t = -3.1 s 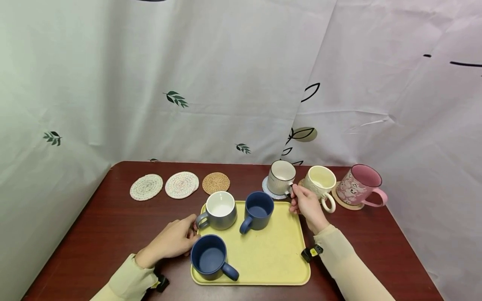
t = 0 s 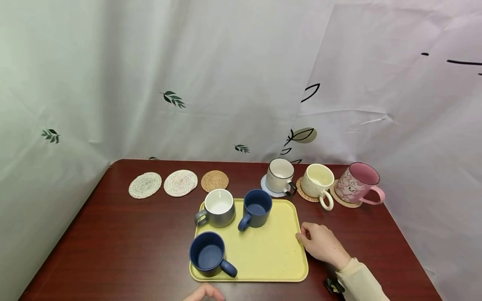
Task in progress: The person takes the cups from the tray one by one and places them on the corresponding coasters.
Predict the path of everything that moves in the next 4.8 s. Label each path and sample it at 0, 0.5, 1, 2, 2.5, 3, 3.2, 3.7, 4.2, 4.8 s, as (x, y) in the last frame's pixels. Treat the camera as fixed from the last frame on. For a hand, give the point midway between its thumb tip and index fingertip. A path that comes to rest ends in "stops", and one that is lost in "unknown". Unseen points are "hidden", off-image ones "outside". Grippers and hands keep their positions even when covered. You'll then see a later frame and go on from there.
large dark blue mug: (208, 253) (208, 253) (208, 253) (207, 251) (207, 250) (206, 248) (205, 248) (194, 246) (174, 229) (155, 191)

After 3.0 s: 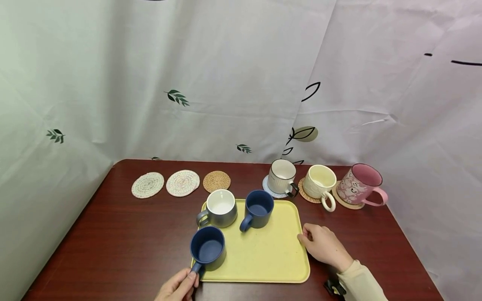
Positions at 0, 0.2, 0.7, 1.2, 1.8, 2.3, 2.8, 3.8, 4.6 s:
large dark blue mug: (208, 248) (207, 248) (196, 246) (176, 229) (157, 191) (141, 173) stops
left hand: (191, 284) (186, 283) (170, 281) (150, 258) (135, 212) (123, 190) (122, 187) (124, 189) (150, 200)

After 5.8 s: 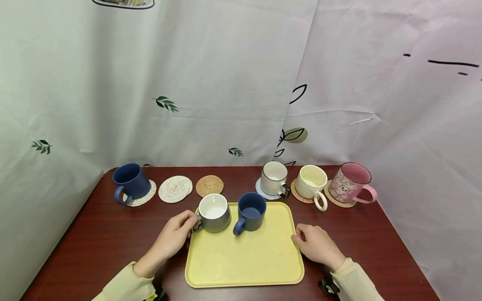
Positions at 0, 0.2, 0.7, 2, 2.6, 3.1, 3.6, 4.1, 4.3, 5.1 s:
gray mug with white interior: (215, 212) (215, 212) (214, 212) (215, 213) (215, 213) (211, 208) (204, 199) (191, 190) (186, 186) (173, 180)
left hand: (192, 222) (194, 224) (192, 227) (191, 226) (191, 226) (188, 221) (180, 212) (168, 203) (163, 199) (153, 192)

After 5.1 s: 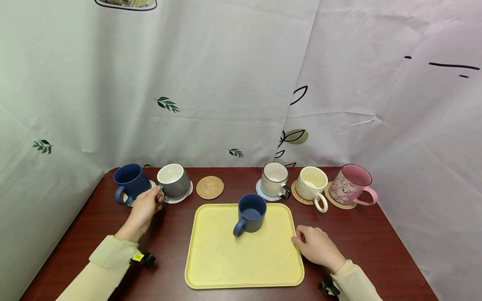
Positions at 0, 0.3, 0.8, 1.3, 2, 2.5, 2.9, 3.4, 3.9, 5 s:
left hand: (154, 192) (153, 192) (153, 192) (153, 193) (152, 191) (150, 190) (145, 188) (151, 189) (173, 198) (221, 223)

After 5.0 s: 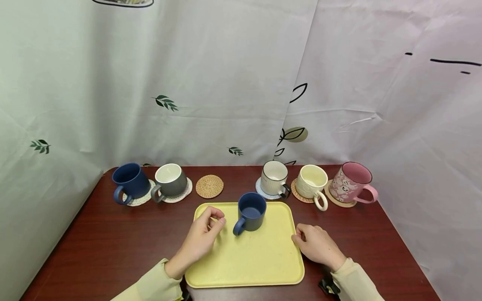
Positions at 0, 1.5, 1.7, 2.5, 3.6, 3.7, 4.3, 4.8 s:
small dark blue mug: (252, 211) (252, 211) (252, 211) (251, 211) (246, 209) (245, 208) (242, 205) (234, 197)
left hand: (220, 222) (239, 232) (238, 232) (237, 232) (231, 229) (229, 227) (224, 223) (217, 214)

